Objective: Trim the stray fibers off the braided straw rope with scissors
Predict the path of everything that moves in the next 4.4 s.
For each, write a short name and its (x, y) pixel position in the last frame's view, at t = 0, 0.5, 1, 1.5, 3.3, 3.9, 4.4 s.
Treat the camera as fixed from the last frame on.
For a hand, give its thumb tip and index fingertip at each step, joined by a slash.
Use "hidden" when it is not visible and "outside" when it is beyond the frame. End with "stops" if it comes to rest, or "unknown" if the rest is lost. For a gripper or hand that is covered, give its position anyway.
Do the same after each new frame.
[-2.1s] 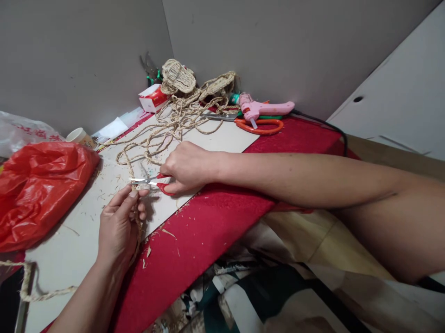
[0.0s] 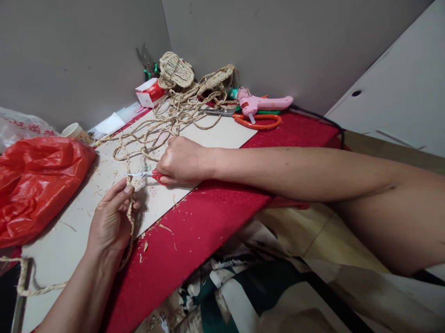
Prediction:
small red-handled scissors: (149, 174) (149, 161) (151, 159) (147, 153) (147, 141) (152, 169) (153, 174)
braided straw rope: (129, 171) (128, 171) (130, 170) (132, 170) (149, 170) (128, 164) (131, 166)
right hand: (160, 178)/(168, 173) (159, 167)/(169, 161) (162, 161)/(169, 159) (153, 163)/(168, 166) (136, 158)/(160, 159) (161, 177)/(171, 168) (165, 181)/(172, 170)

